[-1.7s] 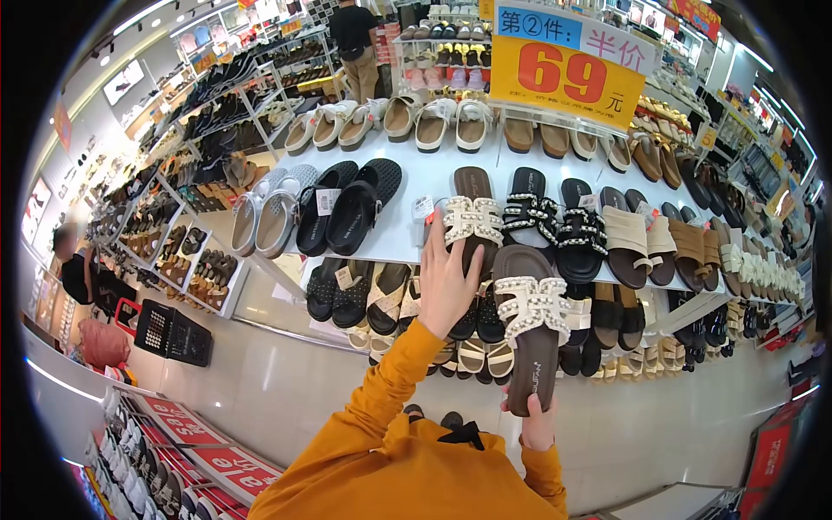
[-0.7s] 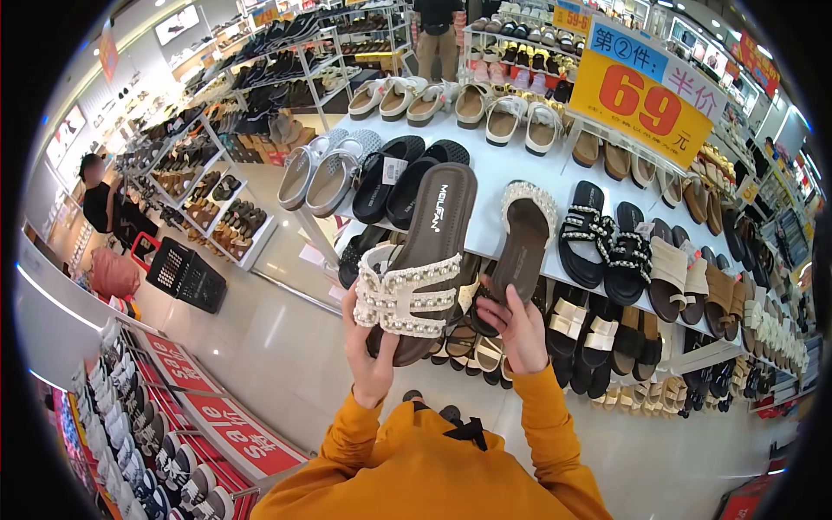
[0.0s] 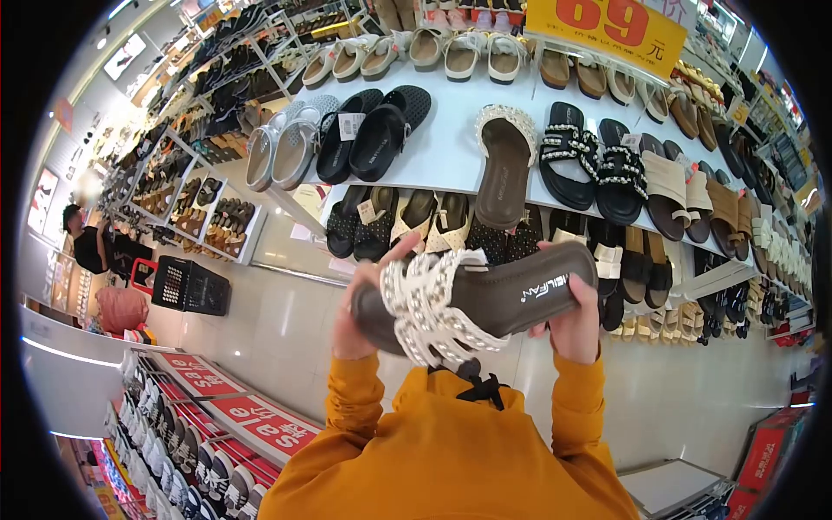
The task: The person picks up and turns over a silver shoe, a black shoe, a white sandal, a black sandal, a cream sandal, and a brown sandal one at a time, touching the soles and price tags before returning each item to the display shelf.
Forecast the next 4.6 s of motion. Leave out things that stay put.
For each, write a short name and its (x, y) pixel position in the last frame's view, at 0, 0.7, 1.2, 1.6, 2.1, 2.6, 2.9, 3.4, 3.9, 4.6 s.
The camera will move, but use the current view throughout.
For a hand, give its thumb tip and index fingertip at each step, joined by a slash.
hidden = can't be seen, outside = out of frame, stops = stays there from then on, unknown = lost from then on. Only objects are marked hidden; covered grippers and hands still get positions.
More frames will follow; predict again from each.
white pearl-strap sandal with tag: (471, 302) (427, 310) (433, 318) (430, 326) (425, 330) (413, 301) (409, 309) (386, 301) (418, 221) (424, 173)
left hand: (337, 314)/(389, 260) (357, 283)/(421, 265) (377, 304)/(417, 283) (367, 297)/(413, 277) (362, 296)/(418, 283) (323, 304)/(385, 275) (338, 279)/(369, 225) (335, 235)/(379, 207) (384, 214)/(431, 232) (377, 275)/(378, 203)
right hand: (576, 274)/(542, 247) (517, 303)/(468, 295) (490, 337)/(499, 326) (461, 381)/(463, 392) (450, 394)/(447, 396) (463, 353)/(481, 308) (451, 359)/(460, 323) (422, 365)/(428, 343) (399, 264)/(397, 255) (389, 232)/(415, 217)

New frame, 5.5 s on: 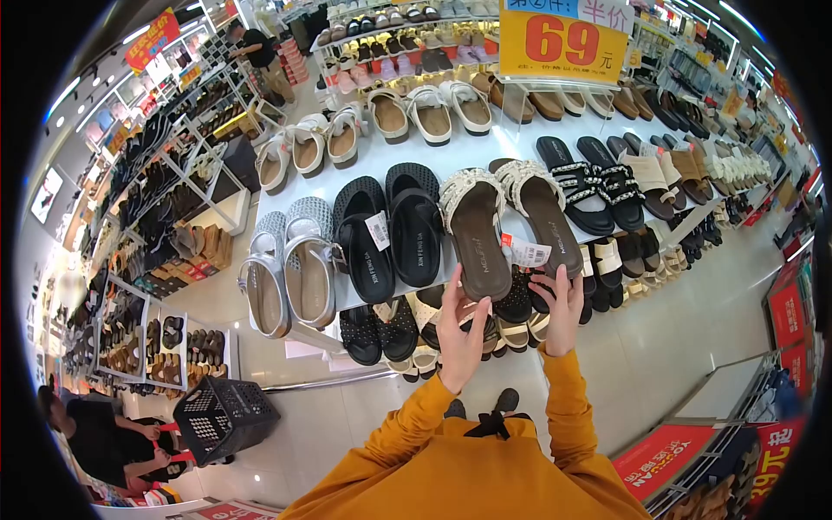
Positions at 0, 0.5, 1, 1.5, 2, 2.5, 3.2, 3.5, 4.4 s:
white pearl-strap sandal: (542, 214) (541, 211) (536, 200) stops
white pearl-strap sandal with tag: (477, 233) (476, 218) (475, 213) stops
black pearl-strap sandal: (572, 185) (572, 185) (572, 185) (572, 185) (573, 183) (591, 199) (648, 257) (617, 284) (590, 275)
left hand: (485, 300)/(460, 266) (504, 280)/(473, 255) (513, 268)/(476, 251) (618, 258)/(609, 226) (609, 183)/(589, 155) (633, 204)/(633, 193) (690, 288)/(623, 248) (605, 282)/(603, 241) (576, 260)/(571, 211)
right hand: (565, 268)/(563, 258) (570, 264)/(582, 247) (558, 257)/(559, 227) (595, 304)/(589, 286) (613, 303)/(606, 291) (646, 268)/(634, 261) (688, 237)/(674, 213) (692, 308)/(652, 264) (644, 307)/(634, 288)

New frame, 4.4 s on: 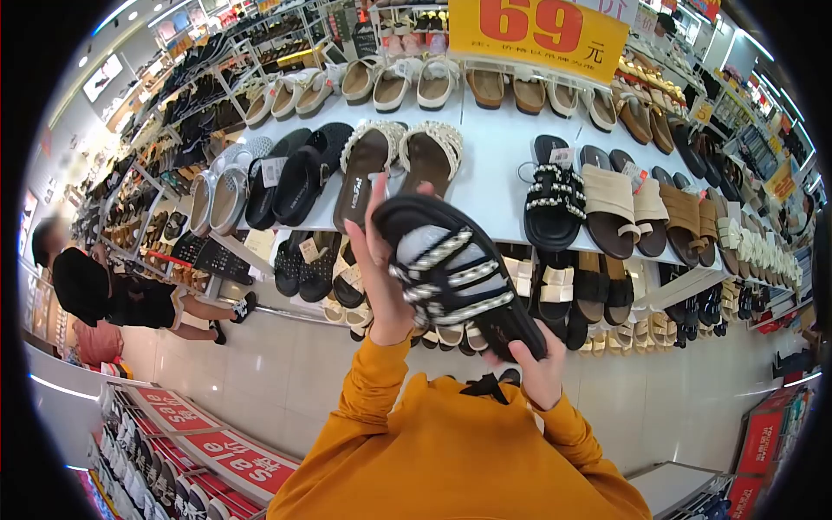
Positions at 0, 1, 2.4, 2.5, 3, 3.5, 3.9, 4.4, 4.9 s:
black pearl-strap sandal: (459, 277) (438, 306) (470, 303) (473, 299) (582, 288) (596, 277) (551, 214) (553, 197) (553, 197)
black pearl-strap sandal with tag: (554, 194) (554, 194) (554, 194) (554, 194) (554, 194) (504, 206) (428, 232) (463, 286) (424, 288)
left hand: (339, 224)/(394, 181) (374, 234)/(449, 213) (425, 249)/(460, 214) (407, 231)/(450, 210) (526, 226)/(532, 216) (494, 256)/(491, 225) (397, 309)/(393, 278) (379, 330)/(372, 302) (340, 289)/(411, 234)
right hand: (503, 342)/(505, 314) (474, 386)/(460, 369) (516, 335)/(498, 330) (519, 345)/(510, 329) (600, 346)/(583, 326) (580, 345)/(592, 311) (552, 276)/(538, 256) (587, 274)/(529, 263) (463, 379)/(442, 369)

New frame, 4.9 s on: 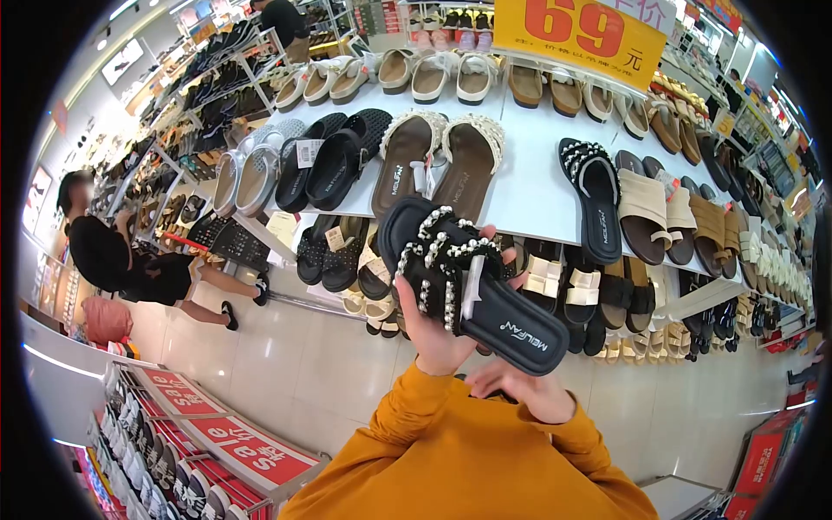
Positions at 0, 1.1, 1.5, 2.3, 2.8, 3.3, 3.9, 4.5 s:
black pearl-strap sandal with tag: (468, 281) (470, 294) (472, 279) (486, 284) (484, 278) (494, 288) (507, 296) (539, 245)
left hand: (386, 275)/(463, 223) (424, 233)/(490, 236) (429, 206)/(497, 214) (452, 225)/(502, 232) (436, 235)/(497, 224) (435, 225)/(512, 218) (471, 227)/(544, 241) (498, 259)/(536, 263)
right hand: (505, 375)/(483, 365) (545, 330)/(545, 308) (541, 342)/(536, 307) (587, 324)/(583, 308) (559, 342)/(547, 322) (519, 351)/(513, 345) (508, 363)/(517, 355) (543, 288)/(530, 293)

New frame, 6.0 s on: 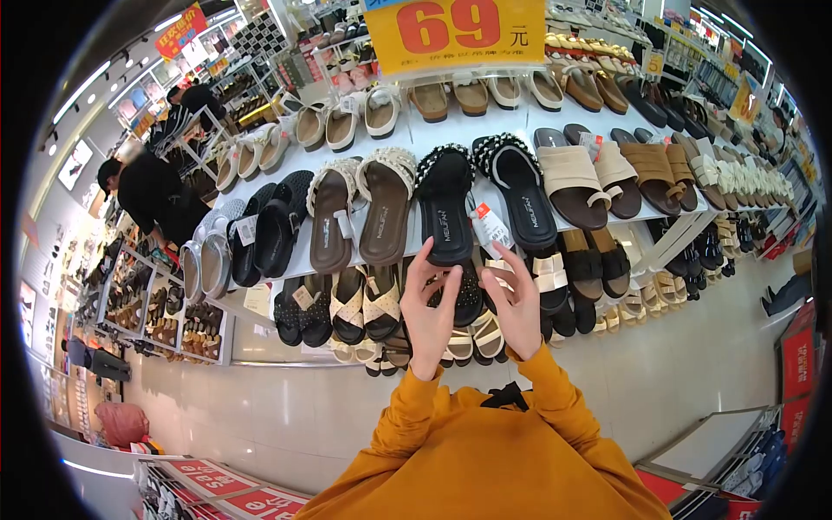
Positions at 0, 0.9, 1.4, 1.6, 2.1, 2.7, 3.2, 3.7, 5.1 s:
cream toe-loop sandal: (569, 177) (569, 177) (566, 174) (575, 179) (589, 232) (594, 260) (636, 275) (641, 283) (639, 257)
left hand: (458, 272)/(431, 240) (588, 254)/(588, 234) (605, 218)/(608, 202) (614, 219)/(617, 201) (642, 288)/(645, 269) (589, 286)/(580, 265) (608, 265)/(603, 247) (628, 307)/(622, 306) (663, 281)/(663, 278)
right hand: (485, 279)/(497, 245) (613, 298)/(605, 290) (646, 298)/(637, 294) (653, 293)/(640, 284) (638, 263)/(615, 255) (643, 312)/(625, 276) (679, 247)/(669, 234) (674, 239)/(665, 219) (684, 248)/(666, 206)

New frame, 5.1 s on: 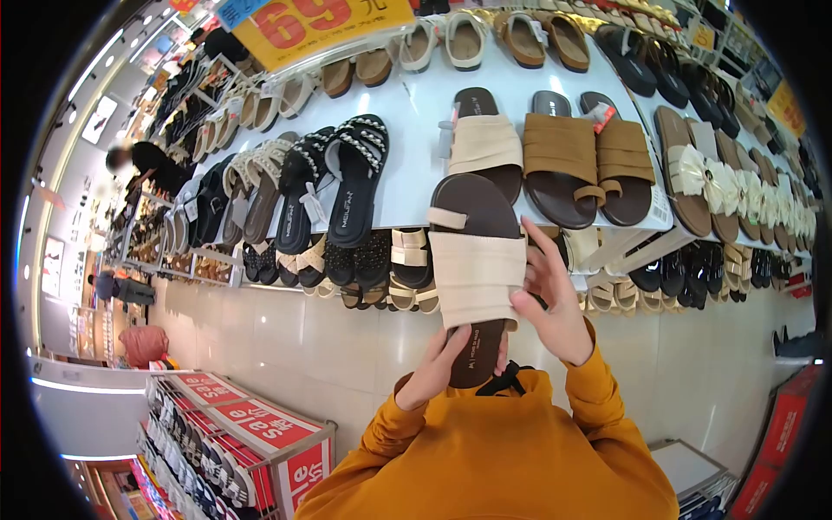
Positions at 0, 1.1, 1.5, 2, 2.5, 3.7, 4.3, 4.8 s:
cream toe-loop sandal: (476, 277) (478, 305) (463, 316) (435, 325) (410, 319) (553, 276) (473, 217) (453, 174)
cream toe-loop sandal with tag: (485, 144) (485, 144) (485, 144) (485, 144) (485, 144) (483, 152) (346, 249) (393, 286)
left hand: (470, 324)/(497, 317) (422, 243)/(452, 237) (387, 258)/(430, 225) (359, 285)/(402, 240) (348, 244)/(402, 211) (479, 200)/(454, 174) (344, 324)/(310, 289) (362, 373)/(352, 351)
right hand: (509, 295)/(527, 220) (503, 346)/(499, 322) (515, 348)/(499, 306) (512, 344)/(489, 311) (476, 375)/(476, 326) (604, 333)/(564, 313) (514, 268)/(479, 250) (472, 249)/(425, 287)

